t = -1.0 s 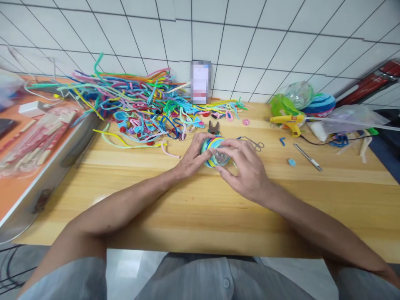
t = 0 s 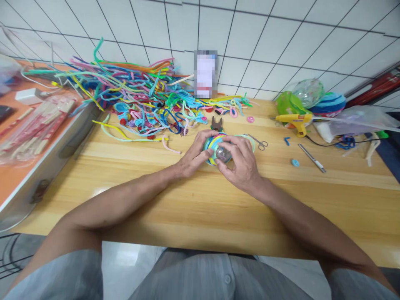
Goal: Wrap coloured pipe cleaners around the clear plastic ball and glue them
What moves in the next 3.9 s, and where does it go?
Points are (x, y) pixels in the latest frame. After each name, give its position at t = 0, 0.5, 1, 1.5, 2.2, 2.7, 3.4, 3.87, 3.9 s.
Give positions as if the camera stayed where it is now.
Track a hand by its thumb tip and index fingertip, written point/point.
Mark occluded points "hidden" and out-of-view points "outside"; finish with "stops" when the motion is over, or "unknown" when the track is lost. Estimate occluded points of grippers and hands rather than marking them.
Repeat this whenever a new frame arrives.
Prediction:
pale green pipe cleaner: (248, 138) (246, 138) (247, 137) (249, 139) (246, 140) (249, 143) (251, 146) stops
right hand: (217, 158)/(216, 145) (216, 159)/(213, 146) (217, 160)/(213, 147) (216, 159)/(213, 147) (215, 165)/(213, 150) (215, 165)/(212, 150) (295, 132)/(285, 142) (284, 138)/(282, 145) (282, 139)/(280, 145)

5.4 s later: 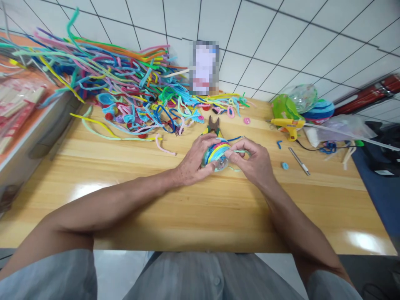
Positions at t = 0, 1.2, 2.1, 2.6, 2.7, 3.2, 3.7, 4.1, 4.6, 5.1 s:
right hand: (227, 152)/(230, 155) (226, 150)/(231, 154) (225, 153)/(229, 159) (225, 153)/(227, 155) (225, 153)/(228, 155) (224, 153)/(228, 156) (222, 154)/(227, 156) (227, 151)/(230, 152) (283, 130)/(291, 128) (281, 137)/(284, 133)

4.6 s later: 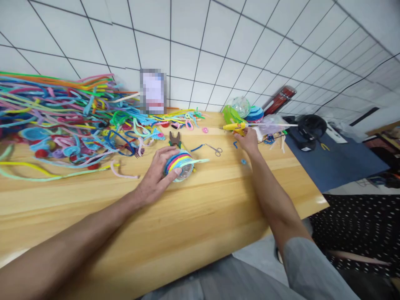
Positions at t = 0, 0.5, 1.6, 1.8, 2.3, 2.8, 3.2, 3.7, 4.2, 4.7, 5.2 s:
yellow hot glue gun: (238, 127) (237, 127) (210, 166) stops
right hand: (235, 132)/(240, 130) (230, 139)/(232, 136) (207, 172)/(207, 169) (207, 171)/(208, 168) (206, 171)/(210, 169) (206, 171)/(211, 171) stops

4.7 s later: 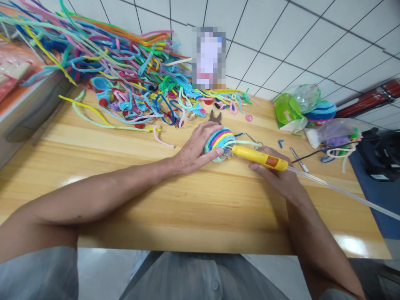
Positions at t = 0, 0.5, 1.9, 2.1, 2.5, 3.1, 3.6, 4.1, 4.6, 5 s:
yellow hot glue gun: (260, 157) (261, 157) (261, 158) (262, 157) (262, 157) (261, 158) (268, 155) (296, 133) stops
right hand: (249, 162)/(254, 165) (250, 161)/(255, 164) (250, 162)/(255, 166) (251, 162)/(256, 166) (249, 164)/(255, 167) (250, 163)/(255, 167) (259, 161)/(263, 163) (288, 133)/(286, 138) unknown

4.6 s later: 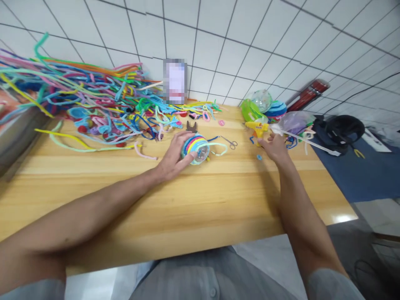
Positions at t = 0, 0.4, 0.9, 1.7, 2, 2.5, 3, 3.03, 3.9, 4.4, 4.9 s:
left hand: (195, 153)/(195, 136) (196, 155)/(197, 136) (196, 158)/(198, 138) (196, 157)/(199, 137) (197, 157)/(199, 137) (197, 158)/(199, 138) (197, 159)/(200, 138) stops

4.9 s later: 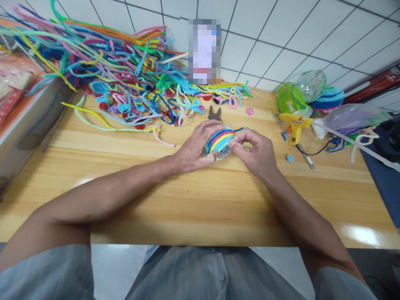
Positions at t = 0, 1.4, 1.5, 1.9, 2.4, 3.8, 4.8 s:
left hand: (220, 156)/(227, 129) (220, 157)/(227, 129) (219, 158)/(227, 131) (222, 157)/(227, 132) (222, 155)/(227, 133) (224, 149)/(222, 132) (225, 151)/(217, 133)

